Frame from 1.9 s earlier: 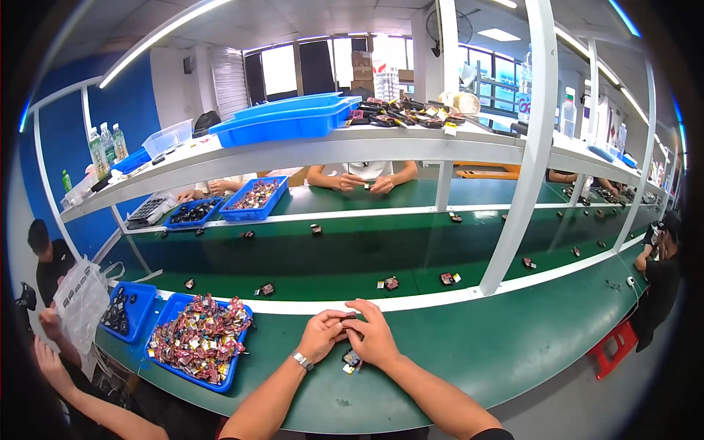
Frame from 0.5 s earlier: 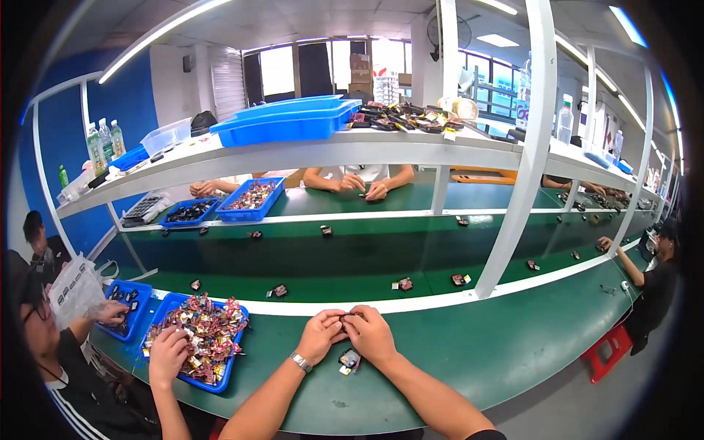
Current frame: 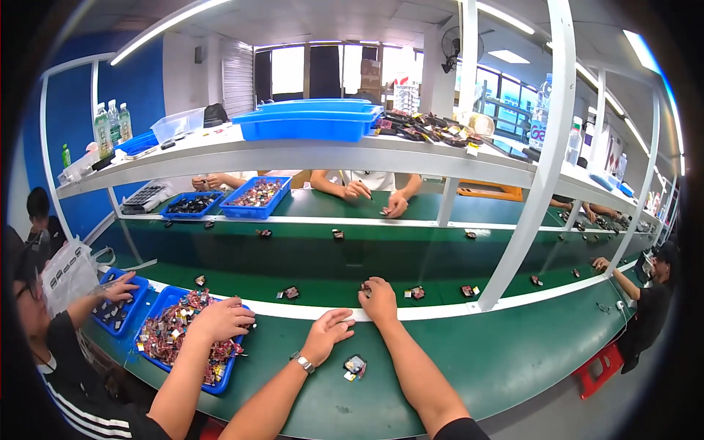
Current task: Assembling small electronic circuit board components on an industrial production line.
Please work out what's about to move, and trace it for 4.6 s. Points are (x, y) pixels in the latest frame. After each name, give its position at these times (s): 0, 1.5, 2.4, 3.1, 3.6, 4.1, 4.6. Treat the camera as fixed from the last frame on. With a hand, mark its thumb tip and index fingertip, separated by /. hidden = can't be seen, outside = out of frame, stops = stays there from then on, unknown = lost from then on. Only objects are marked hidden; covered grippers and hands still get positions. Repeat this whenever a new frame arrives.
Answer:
small black circuit board module: (365, 289) (454, 291) stops
small black circuit board module: (417, 293) (353, 338) (357, 335) (358, 336) (358, 335) (359, 331) (360, 329)
left hand: (345, 325)/(347, 312) (344, 328)/(354, 322) (348, 337)/(356, 324) (347, 336)/(354, 326) (346, 333)/(353, 324) (343, 333)/(350, 324) (343, 332)/(348, 322)
right hand: (360, 292)/(366, 283) (359, 340)/(352, 326) (358, 343)/(356, 337) (354, 342)/(354, 337) (353, 341)/(351, 335) stops

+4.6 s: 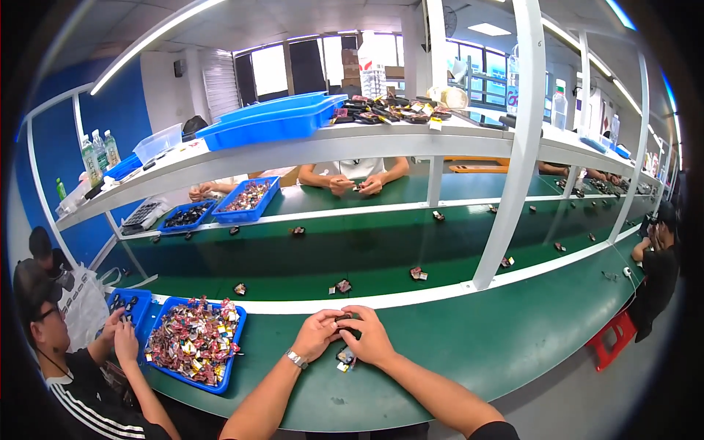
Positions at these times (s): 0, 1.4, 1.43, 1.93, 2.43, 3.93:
small black circuit board module: (347, 320) (329, 327) (330, 327) (328, 322) (315, 282) (359, 287)
small black circuit board module: (342, 286) (342, 286) (342, 286) (342, 286) (342, 286) (340, 325)
right hand: (344, 331)/(341, 324) (349, 324)/(349, 320) (349, 325)/(349, 320) (346, 331)/(346, 314) (333, 290)/(341, 274) (357, 324)/(348, 305)

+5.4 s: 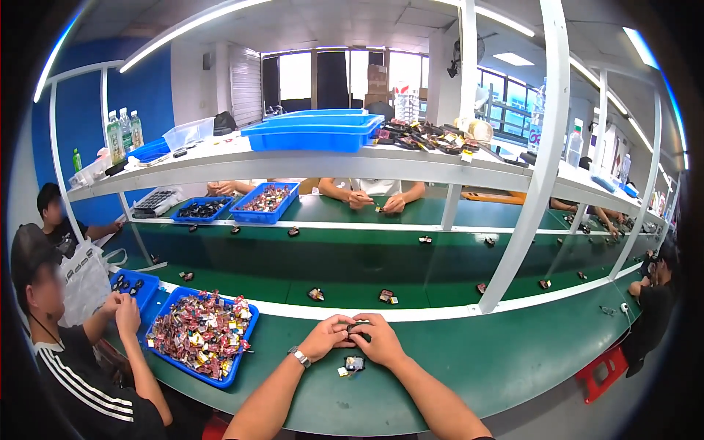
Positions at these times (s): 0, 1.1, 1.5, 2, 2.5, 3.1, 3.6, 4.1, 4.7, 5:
small black circuit board module: (354, 329) (357, 324) (366, 321) (364, 321) (354, 326) (358, 331) (353, 323) (374, 313) (409, 294) (409, 294)
small black circuit board module: (316, 294) (316, 294) (316, 294) (316, 294) (316, 294) (316, 294) (316, 294) (325, 312) (336, 333) (345, 332)
left hand: (346, 333)/(353, 323) (343, 330)/(347, 321) (343, 330)/(345, 319) (345, 327)/(348, 318) (345, 328)/(350, 319) (347, 326)/(349, 321) (345, 323)/(346, 319) (339, 319)/(342, 318) (347, 325)/(356, 328) (344, 324)/(352, 322)
right hand: (354, 337)/(353, 332) (351, 335)/(348, 327) (352, 335)/(348, 327) (353, 332)/(352, 324) (353, 330)/(354, 324) (353, 329)/(355, 323) (366, 324)/(368, 316) (373, 291)/(384, 286) (360, 338)/(358, 320) (357, 332)/(358, 326)

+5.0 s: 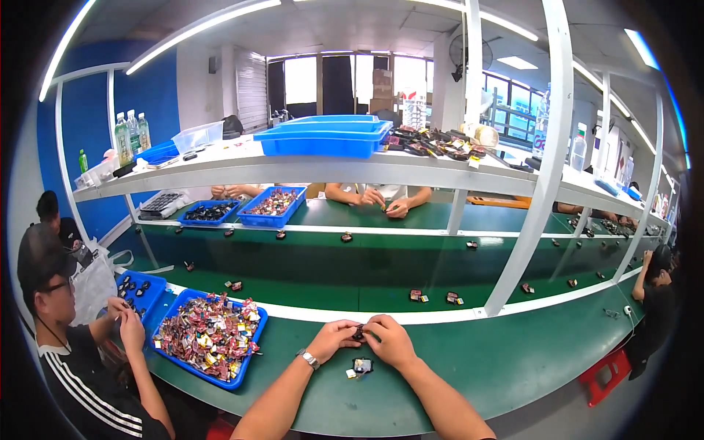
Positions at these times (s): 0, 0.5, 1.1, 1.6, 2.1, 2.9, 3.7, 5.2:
small black circuit board module: (360, 332) (359, 330) (359, 328) (369, 330) (376, 331) (375, 329) (388, 326) (377, 322)

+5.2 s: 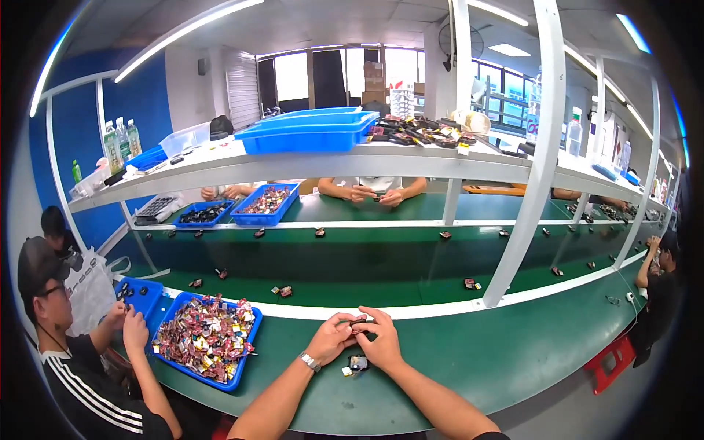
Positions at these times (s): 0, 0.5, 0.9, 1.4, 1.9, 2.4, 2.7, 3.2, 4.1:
small black circuit board module: (357, 323) (336, 326) (336, 329) (335, 332) (342, 330) (353, 330) (358, 327) (360, 319) (437, 296)
small black circuit board module: (284, 290) (284, 290) (284, 290) (284, 290) (284, 290) (284, 290) (284, 290) (284, 290) (319, 326)
left hand: (350, 327)/(352, 319) (350, 325)/(353, 318) (350, 326)/(354, 318) (350, 325)/(354, 318) (352, 326)/(355, 320) (352, 326)/(354, 320) (353, 328)/(355, 321) (348, 324)/(348, 317) (321, 311)/(321, 308)
right hand: (358, 333)/(354, 326) (359, 330)/(359, 324) (360, 331)/(358, 324) (359, 328)/(358, 324) (359, 330)/(360, 323) (361, 326)/(362, 318) (361, 327)/(362, 320) (373, 319)/(374, 314) (357, 320)/(361, 306)

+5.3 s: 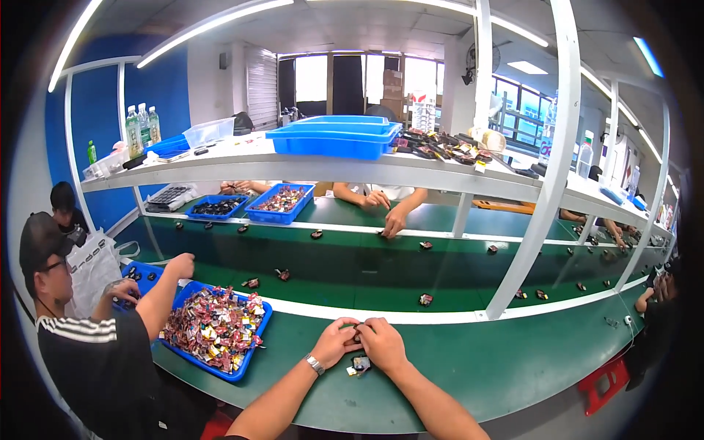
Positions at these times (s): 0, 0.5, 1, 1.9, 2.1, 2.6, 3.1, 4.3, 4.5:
small black circuit board module: (357, 332) (372, 330) (375, 331) (379, 329) (387, 325) (389, 317) (378, 322) (380, 327) (377, 332)

